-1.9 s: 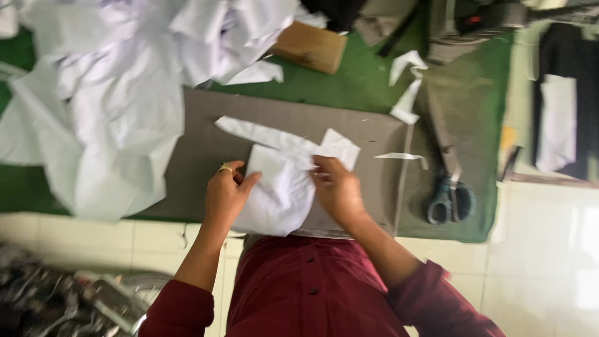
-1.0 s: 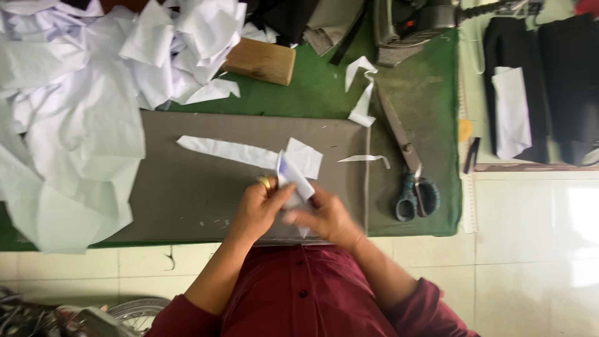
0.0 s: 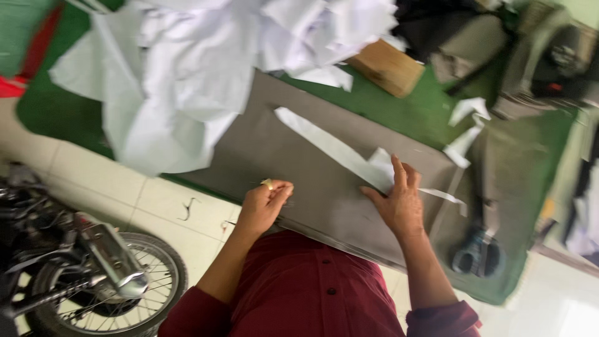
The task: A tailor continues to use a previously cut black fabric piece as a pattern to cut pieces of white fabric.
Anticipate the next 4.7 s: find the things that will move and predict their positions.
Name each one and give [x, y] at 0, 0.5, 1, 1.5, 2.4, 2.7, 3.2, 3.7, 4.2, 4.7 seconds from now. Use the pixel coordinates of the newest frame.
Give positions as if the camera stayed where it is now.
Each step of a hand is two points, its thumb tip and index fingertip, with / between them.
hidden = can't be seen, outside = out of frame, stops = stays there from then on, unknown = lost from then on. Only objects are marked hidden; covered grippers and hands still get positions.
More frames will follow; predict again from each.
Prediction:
long white fabric strip with wide end: [342, 153] [356, 139] [316, 140] [380, 41] stops
large white fabric piece: [173, 94] [173, 94] [173, 94] [174, 84] [301, 69] [345, 149] [345, 121] [243, 39] [259, 156] [264, 173]
left hand: [289, 188]/[290, 184] [156, 140]/[161, 140] [169, 106]/[169, 104] [42, 47]/[38, 39] [305, 152]/[311, 158] [262, 166]/[259, 164] [213, 80]/[210, 60] outside [161, 87]/[155, 81] [201, 188]/[203, 177]
right hand: [367, 187]/[391, 163] [379, 142]/[409, 143] [348, 145]/[340, 152] [285, 122]/[311, 107] [375, 141]/[338, 132] [405, 181]/[377, 161] [453, 150]/[465, 142] [461, 151]/[470, 132] [407, 172]/[383, 188] [392, 225]/[386, 214]

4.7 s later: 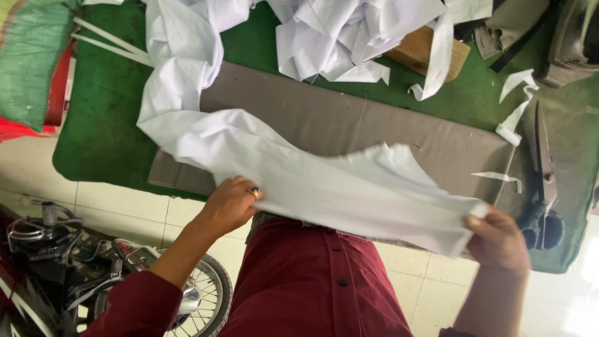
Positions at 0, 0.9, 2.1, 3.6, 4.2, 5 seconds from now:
large white fabric piece: [314, 183] [363, 58] [317, 140] [315, 135] stops
left hand: [258, 210]/[259, 199] [149, 64]/[162, 44] [224, 100]/[208, 107] [165, 79]/[154, 66] [272, 169]/[284, 155] [242, 162]/[233, 166]
right hand: [466, 221]/[457, 210] [535, 123]/[533, 100] [429, 191]/[442, 198] [242, 133]/[248, 95] [310, 162]/[322, 132] [424, 213]/[443, 213]

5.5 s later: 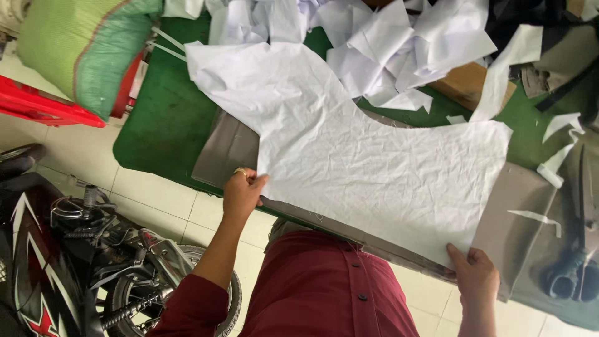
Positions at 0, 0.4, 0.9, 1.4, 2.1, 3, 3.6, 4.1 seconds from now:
large white fabric piece: [346, 159] [342, 155] [345, 156] [354, 157] [348, 155] [313, 146] [359, 155] [387, 152]
left hand: [266, 177]/[258, 180] [262, 175]/[255, 178] [269, 167]/[267, 167] [266, 166]/[263, 164] [277, 163]/[274, 161] [282, 139]/[273, 141] [296, 93]/[298, 98] [337, 165]/[321, 148]
right hand: [450, 247]/[454, 262] [447, 247]/[464, 270] [450, 246]/[458, 251] [475, 252]/[473, 261] [452, 224]/[464, 228] [382, 146]/[384, 149] [416, 162]/[431, 181] [414, 201]/[419, 213]

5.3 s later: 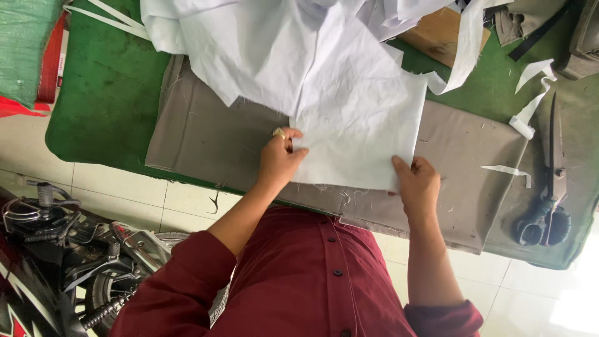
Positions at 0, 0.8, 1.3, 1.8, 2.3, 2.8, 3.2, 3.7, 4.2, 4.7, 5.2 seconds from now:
large white fabric piece: [346, 108] [347, 125] [349, 123] [353, 123] [355, 126] [341, 118] stops
left hand: [303, 151]/[298, 136] [312, 77]/[298, 71] [317, 84]/[298, 74] [316, 90]/[308, 91] [311, 110]/[305, 72] [342, 169]/[339, 135] [298, 76]/[300, 54] [335, 137]/[334, 110] [343, 143]/[343, 108] [354, 170]/[354, 160] [430, 240]/[428, 236]
right hand: [396, 158]/[400, 166] [412, 118]/[418, 128] [409, 119]/[418, 131] [402, 151]/[409, 160] [402, 176]/[412, 191] [353, 165]/[388, 139] [341, 139]/[372, 105] [358, 122]/[390, 93] [368, 145]/[402, 115] [514, 219]/[530, 207] [536, 237]/[565, 204]

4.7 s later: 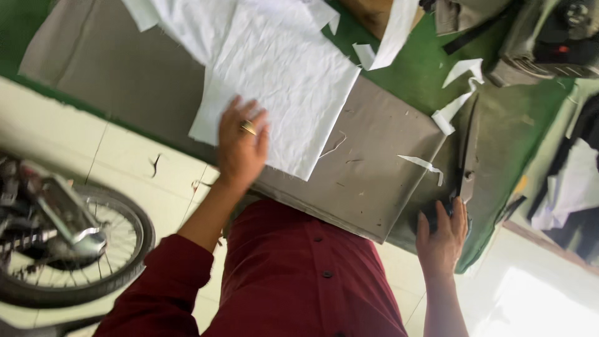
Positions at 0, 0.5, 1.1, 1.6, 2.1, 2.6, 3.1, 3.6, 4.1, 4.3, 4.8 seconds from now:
tailor's scissors with blue handles: [466, 178] [467, 191] [414, 205] [373, 216] [399, 214] [372, 210] [371, 208] [374, 206] [371, 206] [351, 197] [333, 189]
left hand: [269, 125]/[268, 112] [327, 212]/[326, 208] [300, 189]/[300, 188] [300, 182]/[304, 186] [295, 184]/[299, 185] [299, 179]/[303, 181] [301, 182]/[304, 183] [296, 181]/[303, 182] [290, 179]/[296, 182] [291, 176]/[297, 178] [291, 184]/[295, 185]
right hand: [421, 215]/[437, 205] [436, 235]/[468, 209] unknown

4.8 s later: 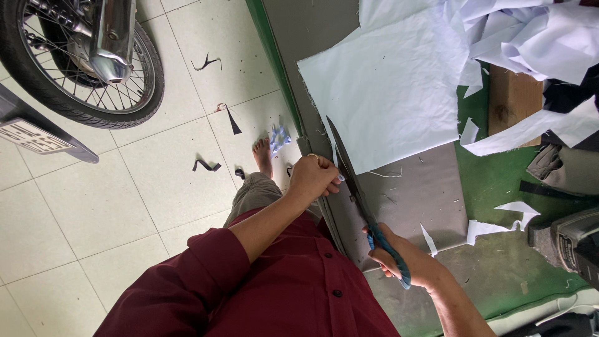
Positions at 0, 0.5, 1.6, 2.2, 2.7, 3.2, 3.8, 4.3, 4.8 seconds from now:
tailor's scissors with blue handles: [363, 206] [359, 186] [343, 147] [456, 236] [447, 234] stops
thin white fabric trimming: [333, 154] [329, 143] [322, 124] [247, 139] [224, 143] stops
yellow tailor's chalk: [474, 331] [474, 331] [474, 331] [474, 331] [474, 331] [485, 328] outside hidden hidden
left hand: [335, 173]/[337, 176] [337, 171]/[339, 173] [337, 171]/[340, 176] [268, 130]/[253, 96] [389, 164]/[395, 122] [392, 163]/[397, 120] [391, 165]/[397, 123] [379, 162]/[388, 120] [309, 57]/[305, 12]
right hand: [371, 252]/[361, 239] [364, 230]/[363, 227] [346, 188]/[349, 193] [422, 257]/[434, 272] [438, 297]/[450, 291] [474, 323]/outside outside outside unknown

